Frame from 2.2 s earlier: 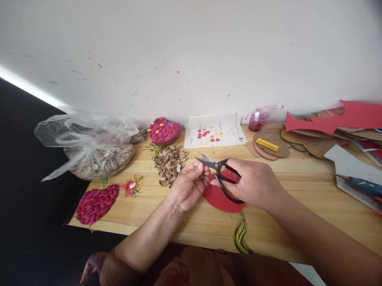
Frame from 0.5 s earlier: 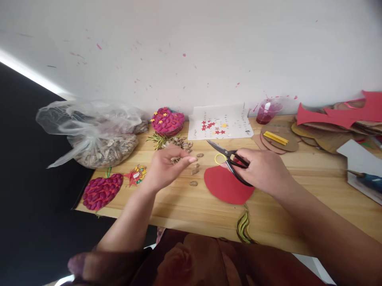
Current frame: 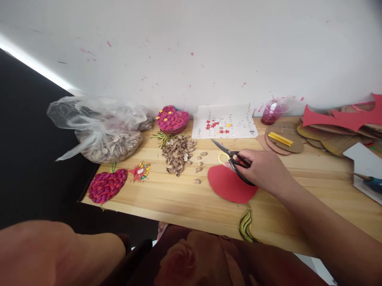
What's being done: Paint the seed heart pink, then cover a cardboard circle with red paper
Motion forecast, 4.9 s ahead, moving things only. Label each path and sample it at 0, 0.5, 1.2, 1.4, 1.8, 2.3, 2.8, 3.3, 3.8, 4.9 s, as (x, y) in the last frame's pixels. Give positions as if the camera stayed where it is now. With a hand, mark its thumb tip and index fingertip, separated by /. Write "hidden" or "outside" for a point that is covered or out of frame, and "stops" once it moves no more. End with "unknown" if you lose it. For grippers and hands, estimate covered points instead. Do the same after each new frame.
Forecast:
black-handled scissors: (232, 156) (231, 157) (239, 149) stops
peanut shell half: hidden hidden (185, 157) (184, 158) (187, 164) (190, 171) stops
right hand: (229, 162)/(244, 168) (228, 163)/(243, 169) (230, 155)/(247, 163) (229, 155)/(247, 163) (230, 152)/(243, 159) stops

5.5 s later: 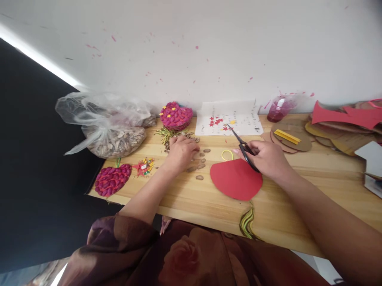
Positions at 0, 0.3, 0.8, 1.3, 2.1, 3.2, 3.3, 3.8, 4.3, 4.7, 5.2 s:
peanut shell half: hidden hidden hidden (192, 158) (208, 145) stops
left hand: (196, 150)/(198, 151) (196, 148)/(199, 150) (194, 146)/(196, 147) (187, 154)/(192, 152) (194, 141)/(198, 139) (201, 145)/(202, 147) (198, 143)/(200, 144) (194, 145)/(195, 147) (196, 145)/(197, 144) (196, 142)/(198, 143) (200, 138)/(200, 142)

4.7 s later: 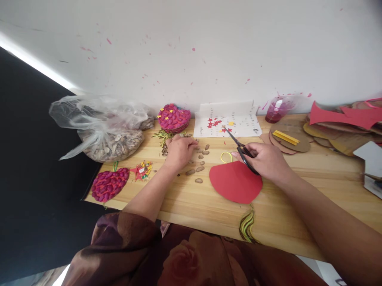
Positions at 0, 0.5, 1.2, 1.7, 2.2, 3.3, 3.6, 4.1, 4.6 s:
left hand: (195, 144)/(197, 145) (198, 140)/(198, 143) (202, 140)/(203, 142) (193, 135)/(196, 135) (196, 140)/(200, 139) (195, 141)/(201, 140) (196, 140)/(201, 141) (198, 140)/(201, 140) (197, 138)/(201, 138)

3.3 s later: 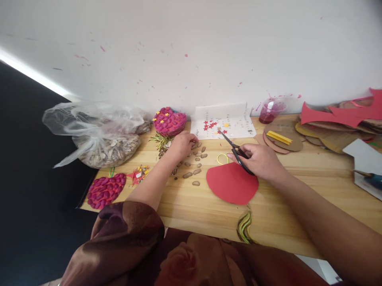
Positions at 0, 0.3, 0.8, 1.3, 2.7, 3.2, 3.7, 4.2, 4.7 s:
left hand: (191, 143)/(197, 143) (192, 142)/(197, 144) (194, 142)/(197, 143) (193, 140)/(197, 140) (187, 151)/(191, 152) (187, 149)/(192, 149) (191, 151)/(192, 151) (188, 147)/(192, 146) (190, 146)/(193, 141)

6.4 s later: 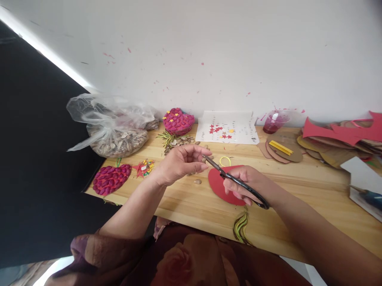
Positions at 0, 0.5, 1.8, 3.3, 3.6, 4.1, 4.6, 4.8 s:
black-handled scissors: (227, 175) (226, 175) (226, 179) (224, 178) (224, 179) (224, 179) (238, 163) (245, 154)
peanut shell half: (204, 158) (203, 158) (202, 164) (200, 168) (200, 169) (199, 169) (192, 162) (200, 148)
left hand: (208, 168)/(209, 155) (209, 170)/(211, 155) (204, 174)/(208, 162) (198, 173)/(211, 161) (198, 172)/(211, 162) (200, 173)/(212, 164) (193, 167)/(202, 156) (203, 159)/(209, 148)
right hand: (220, 184)/(230, 193) (219, 186)/(231, 194) (219, 192)/(239, 191) (218, 191)/(229, 191) (218, 190)/(231, 193) (217, 192)/(232, 195) (226, 173)/(241, 177) (232, 158)/(246, 166)

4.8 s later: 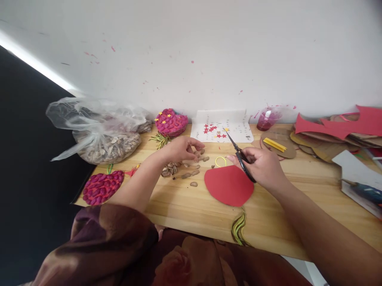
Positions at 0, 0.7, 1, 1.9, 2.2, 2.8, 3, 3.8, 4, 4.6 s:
peanut shell half: (194, 149) (202, 148) hidden hidden hidden hidden hidden hidden hidden hidden
left hand: (197, 161)/(204, 149) (204, 159)/(209, 148) (197, 148)/(199, 143) (198, 139)/(201, 137) (205, 146)/(209, 148) (209, 144)/(210, 143) (209, 143)/(210, 143) (208, 143)/(208, 146) (210, 143)/(210, 144) (216, 143)/(213, 144)
right hand: (227, 159)/(241, 166) (227, 159)/(242, 166) (228, 156)/(245, 165) (230, 153)/(245, 162) (230, 151)/(246, 162) (230, 152)/(248, 163) (230, 153)/(250, 163) (229, 155)/(247, 164) (228, 156)/(246, 165) (230, 161)/(244, 164)

